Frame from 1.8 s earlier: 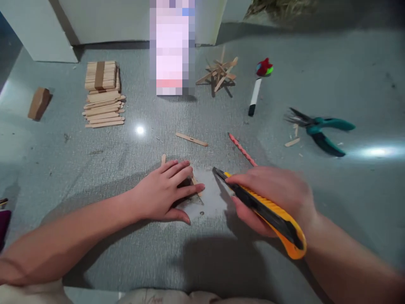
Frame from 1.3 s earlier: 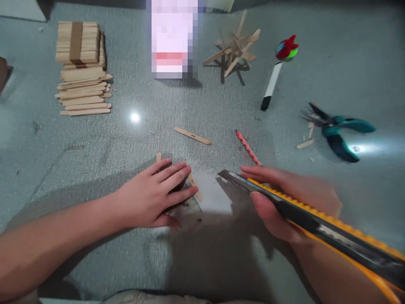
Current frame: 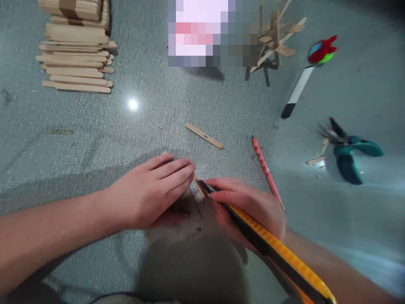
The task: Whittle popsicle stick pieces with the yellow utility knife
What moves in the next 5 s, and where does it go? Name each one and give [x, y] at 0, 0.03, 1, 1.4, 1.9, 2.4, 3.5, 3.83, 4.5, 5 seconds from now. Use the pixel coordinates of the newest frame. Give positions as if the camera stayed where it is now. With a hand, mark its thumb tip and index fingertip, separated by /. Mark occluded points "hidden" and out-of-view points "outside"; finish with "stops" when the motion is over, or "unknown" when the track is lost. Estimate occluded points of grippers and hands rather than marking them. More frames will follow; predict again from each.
yellow utility knife: [259, 234] [260, 234] [249, 240] [245, 242] [261, 253] [253, 239] [250, 246] [249, 248] [256, 243] [260, 240]
left hand: [186, 214]/[195, 178] [187, 214]/[195, 178] [190, 209]/[191, 180] [189, 203]/[189, 180] [192, 207]/[190, 180] [190, 206]/[188, 183] [192, 204]/[191, 179] stops

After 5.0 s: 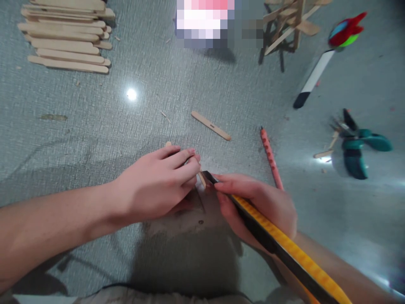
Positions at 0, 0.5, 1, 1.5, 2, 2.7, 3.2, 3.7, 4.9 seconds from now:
yellow utility knife: [269, 234] [260, 238] [258, 241] [300, 231] [330, 224] [322, 226] [303, 222] [293, 220] [286, 233]
wooden popsicle stick: [200, 173] [200, 173] [200, 174] [202, 173] [203, 164] [216, 167] [208, 166] stops
left hand: [193, 196]/[193, 174] [196, 196]/[193, 173] [196, 192]/[193, 172] [199, 187]/[196, 170] [201, 197]/[199, 173] [206, 161]/[208, 156] [192, 181]/[206, 164] [198, 185]/[205, 164] [204, 188]/[202, 167]
right hand: [221, 192]/[215, 193] [216, 195]/[210, 195] [217, 201]/[210, 202] [236, 186]/[237, 182] [256, 174]/[258, 169] [248, 183]/[243, 174] [235, 180]/[232, 176] [232, 180]/[225, 177] [228, 189]/[225, 185]

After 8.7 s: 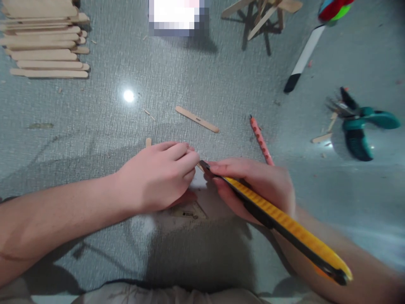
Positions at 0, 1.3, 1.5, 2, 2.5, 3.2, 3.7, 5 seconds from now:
left hand: [195, 188]/[184, 170] [197, 180]/[188, 166] [199, 185]/[191, 164] [198, 185]/[190, 165] [198, 185]/[185, 168] [199, 184]/[185, 169] [197, 182]/[182, 173] [198, 182]/[185, 169]
right hand: [218, 177]/[209, 177] [219, 180]/[210, 174] [220, 179]/[210, 177] [220, 176]/[208, 176] [219, 177]/[208, 177] [219, 180]/[209, 182] [222, 182]/[212, 186] [225, 179]/[218, 180]

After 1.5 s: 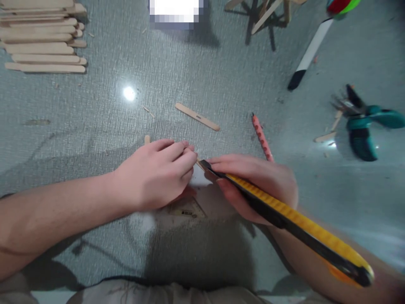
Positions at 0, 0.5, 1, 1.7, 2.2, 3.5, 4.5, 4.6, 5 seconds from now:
yellow utility knife: [280, 215] [277, 212] [276, 212] [272, 220] [272, 219] [278, 212] [273, 230] [276, 230] [282, 231]
left hand: [198, 184]/[191, 162] [198, 184]/[189, 164] [198, 184]/[185, 166] [198, 183]/[185, 168] [197, 181]/[182, 172] [198, 181]/[184, 168] stops
right hand: [220, 178]/[210, 176] [220, 175]/[208, 175] [219, 176]/[207, 176] [219, 179]/[209, 181] [222, 181]/[212, 185] [225, 178]/[218, 179] [215, 183]/[207, 181] stops

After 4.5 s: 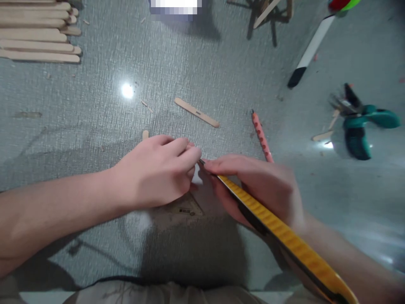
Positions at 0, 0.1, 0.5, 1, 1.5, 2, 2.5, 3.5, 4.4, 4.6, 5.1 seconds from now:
yellow utility knife: [272, 227] [275, 227] [281, 228] [279, 217] [275, 213] [277, 221] [277, 216] [274, 212] [276, 216] stops

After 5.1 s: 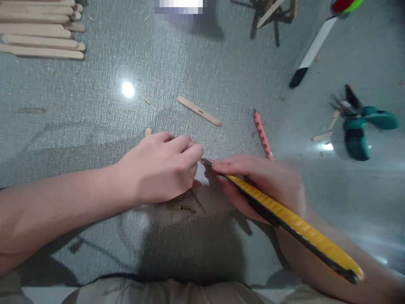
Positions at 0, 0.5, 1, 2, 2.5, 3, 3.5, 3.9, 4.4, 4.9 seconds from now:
yellow utility knife: [278, 215] [290, 211] [277, 208] [301, 218] [333, 193] [338, 185] [298, 197] [280, 197] [276, 196] [268, 208]
wooden popsicle stick: [202, 160] [203, 161] [203, 160] [201, 159] [204, 155] [197, 162] [197, 154] [196, 155] stops
left hand: [200, 175]/[186, 162] [199, 176]/[182, 165] [200, 175]/[185, 163] [202, 177]/[185, 163] [198, 169]/[199, 166] [194, 153]/[199, 151] [184, 155]/[189, 153] [188, 153]/[182, 155] stops
right hand: [221, 176]/[212, 177] [230, 176]/[219, 172] [222, 175]/[212, 174] [233, 179]/[223, 177] [253, 154]/[252, 146] [245, 152]/[250, 140] [227, 169]/[220, 167] [219, 165]/[212, 167] [217, 166]/[210, 168] [213, 170]/[206, 171]

